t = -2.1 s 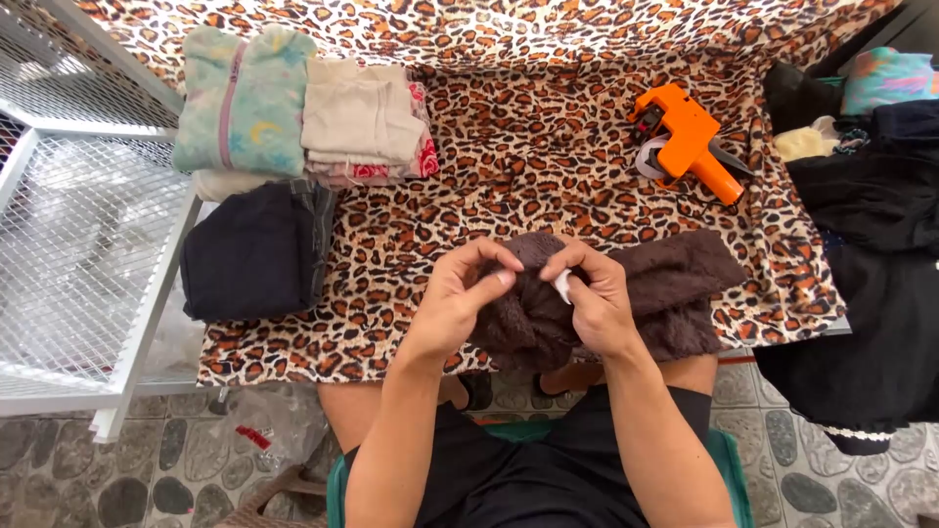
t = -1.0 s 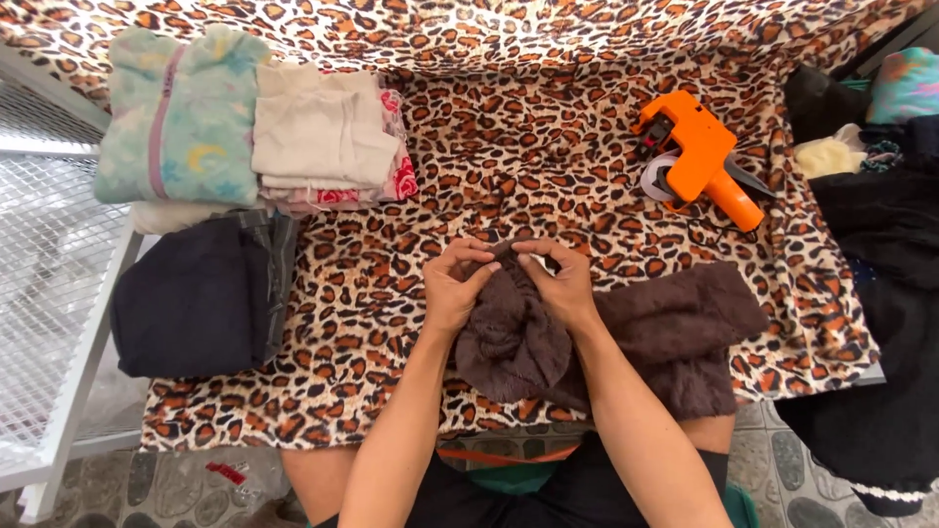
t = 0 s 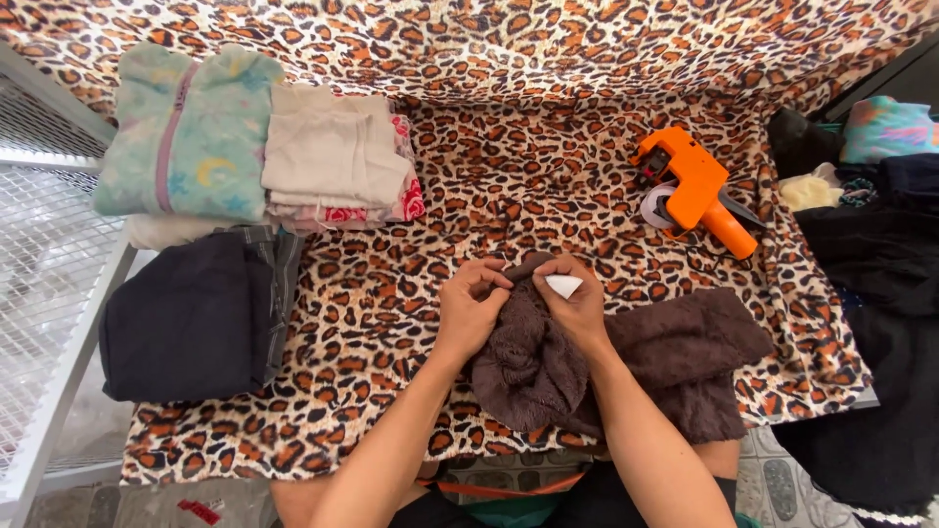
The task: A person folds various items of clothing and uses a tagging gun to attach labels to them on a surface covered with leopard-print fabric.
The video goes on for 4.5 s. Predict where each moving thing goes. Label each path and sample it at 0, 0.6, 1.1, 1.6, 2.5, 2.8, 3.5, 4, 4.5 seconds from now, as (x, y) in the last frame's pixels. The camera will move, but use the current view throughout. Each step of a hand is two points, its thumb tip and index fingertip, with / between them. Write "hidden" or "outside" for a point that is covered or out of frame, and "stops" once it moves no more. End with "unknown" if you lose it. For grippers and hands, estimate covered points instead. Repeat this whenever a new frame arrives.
left hand: (504, 287)/(509, 283) (514, 286)/(507, 270) (522, 296)/(523, 296) (504, 280)/(484, 277) (538, 329)/(521, 285) (522, 285)/(522, 286) (541, 297)/(538, 294) (534, 327)/(522, 280) (518, 294)/(523, 274)
right hand: (537, 273)/(537, 274) (528, 279)/(529, 270) (542, 283)/(560, 284) (544, 286)/(564, 290) (554, 276)/(553, 267) (550, 314)/(538, 276) (528, 319)/(542, 295) (523, 323)/(523, 284) (540, 299)/(550, 283)

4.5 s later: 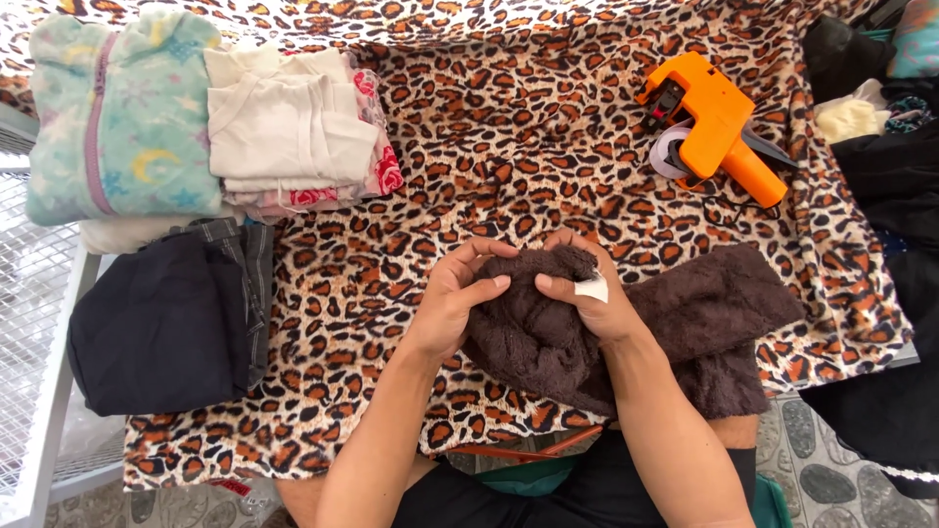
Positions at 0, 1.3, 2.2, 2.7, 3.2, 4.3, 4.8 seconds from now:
brown fleece pants: (605, 337) (609, 329) (612, 335) (610, 335) (589, 332) (547, 235) (575, 275)
left hand: (509, 279)/(514, 255) (506, 276)/(510, 248) (506, 276)/(513, 258) (497, 281)/(489, 257) (446, 289)/(455, 269) (363, 268)/(372, 250) (390, 322)/(401, 288)
right hand: (536, 279)/(547, 259) (521, 275)/(528, 258) (524, 269)/(529, 266) (535, 265)/(581, 195) (573, 311)/(582, 181) (725, 262)/(694, 226) (514, 380)/(510, 322)

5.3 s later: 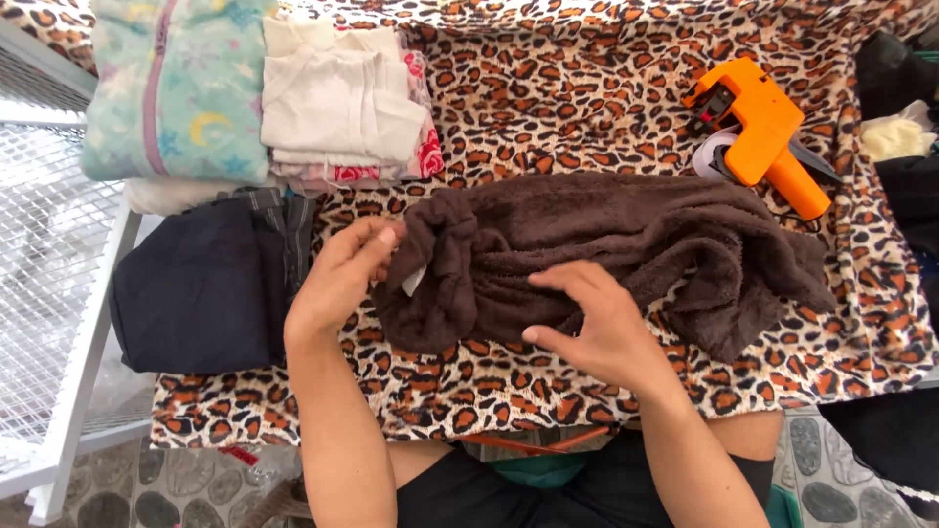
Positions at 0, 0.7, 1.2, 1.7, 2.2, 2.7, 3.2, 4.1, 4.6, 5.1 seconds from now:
brown fleece pants: (594, 249) (578, 256) (585, 256) (607, 256) (549, 262) (599, 242) (585, 242) (582, 255) (578, 247) (575, 257)
orange price label gun: (761, 132) (761, 132) (761, 132) (752, 116) (722, 211) (505, 268) (518, 267) (661, 110) (687, 119) (687, 119)
left hand: (382, 233)/(401, 231) (348, 257)/(360, 230) (404, 237)/(413, 236) (471, 247)/(467, 215) (460, 222)/(431, 251) (401, 202)/(428, 194) (395, 199)/(415, 199) (407, 218)/(418, 201) (502, 299)/(472, 243) (421, 244)/(395, 203)
right hand: (530, 332)/(531, 281) (542, 243)/(537, 226) (680, 184)/(699, 149) (757, 168)/(781, 152) (644, 277)/(655, 261) (494, 309)/(522, 325) (536, 314)/(569, 321) (683, 175)/(709, 133) (553, 327)/(562, 295) (614, 326)/(636, 243)

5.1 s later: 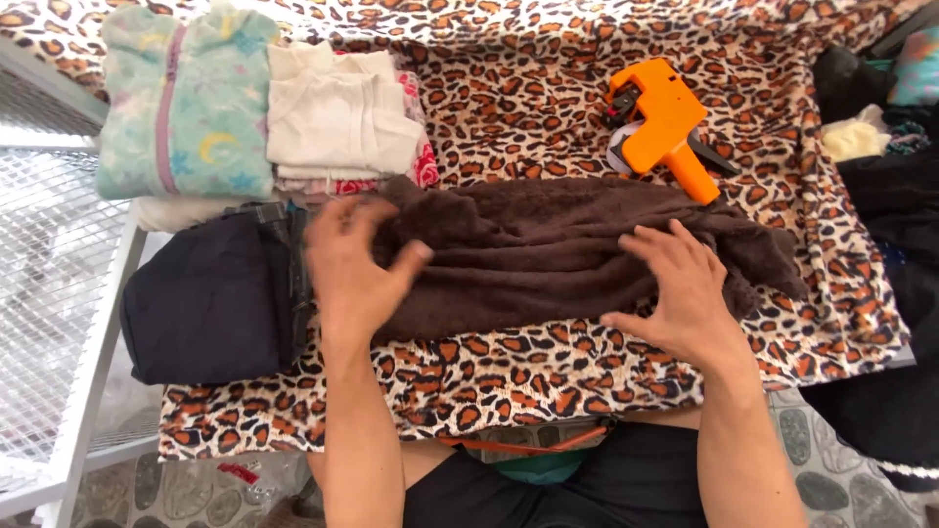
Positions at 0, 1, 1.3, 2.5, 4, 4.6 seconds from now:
brown fleece pants: (565, 257) (594, 294) (600, 312) (586, 315) (565, 292) (564, 296)
left hand: (421, 249)/(395, 211) (344, 372)/(370, 351) (437, 373)/(445, 344) (711, 406)/(679, 319) (649, 315)/(622, 279) (632, 308)/(616, 267)
right hand: (604, 320)/(620, 241) (876, 349)/(850, 319) (754, 347)/(751, 341) (748, 340)/(751, 306) (842, 245)/(834, 234) (781, 240)/(781, 234)

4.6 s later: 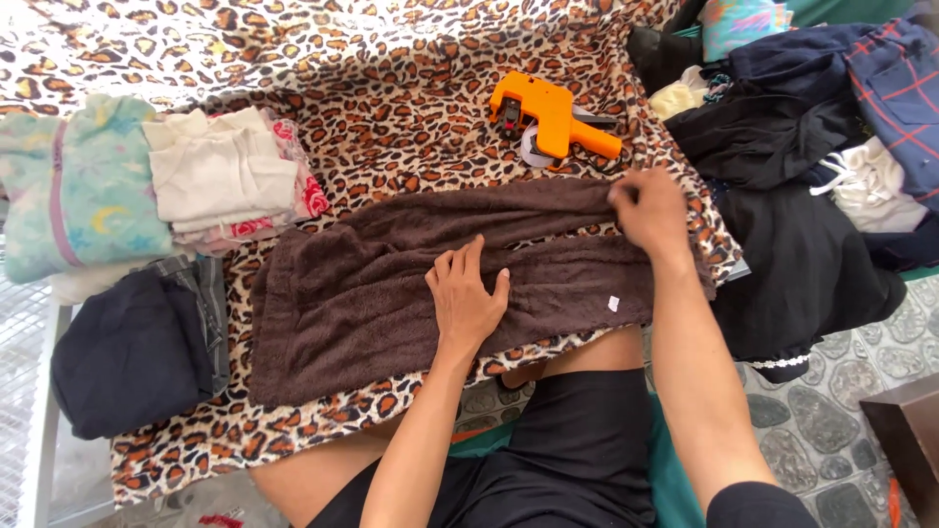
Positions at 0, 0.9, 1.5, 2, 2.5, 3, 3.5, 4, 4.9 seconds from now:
brown fleece pants: (455, 279) (460, 273) (467, 272) (482, 283) (468, 301) (471, 311) (475, 311) (475, 311) (467, 307)
left hand: (502, 275)/(481, 243) (228, 244)/(210, 257) (398, 260)/(353, 219) (348, 245)/(359, 215) (262, 334)/(268, 323) (388, 315)/(377, 290) (467, 291)/(453, 247) (484, 299)/(468, 257) (546, 297)/(530, 254)
right hand: (616, 192)/(616, 187) (643, 166)/(648, 162) (650, 180)/(661, 174) (594, 212)/(572, 184) (680, 247)/(672, 233) (676, 249)/(694, 248) (618, 251)/(644, 227) (582, 270)/(610, 232) (669, 264)/(706, 256)

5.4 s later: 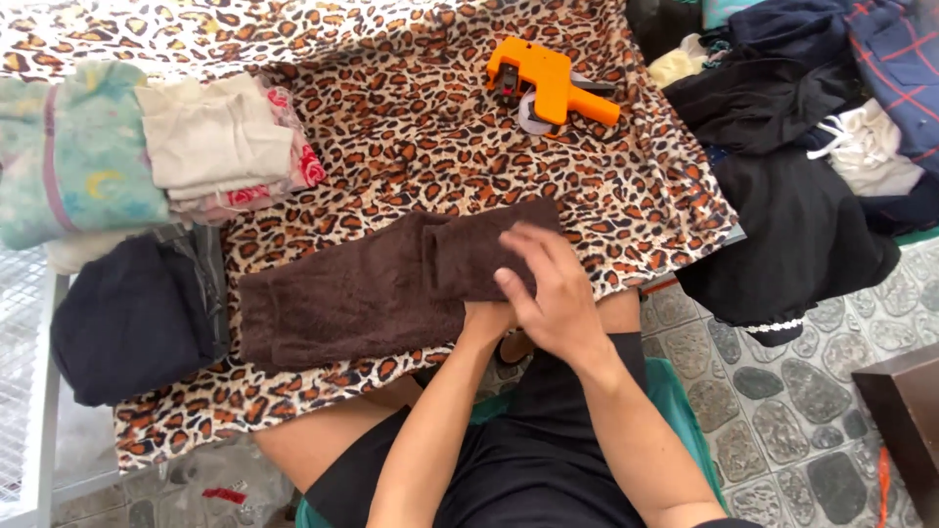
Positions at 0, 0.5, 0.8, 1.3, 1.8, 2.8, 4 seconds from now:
brown fleece pants: (411, 286) (409, 289) (409, 289) (403, 286) (313, 288) (318, 264) outside
left hand: (506, 265)/(487, 227) (410, 306)/(364, 258) (531, 326)/(489, 247) (556, 339)/(511, 249) (268, 315)/(311, 285) (328, 330)/(254, 295) outside
right hand: (500, 274)/(500, 245) (503, 273)/(512, 237) (489, 287)/(473, 236) (533, 258)/(561, 206) (351, 337)/(350, 277) (358, 262)/(359, 215) outside

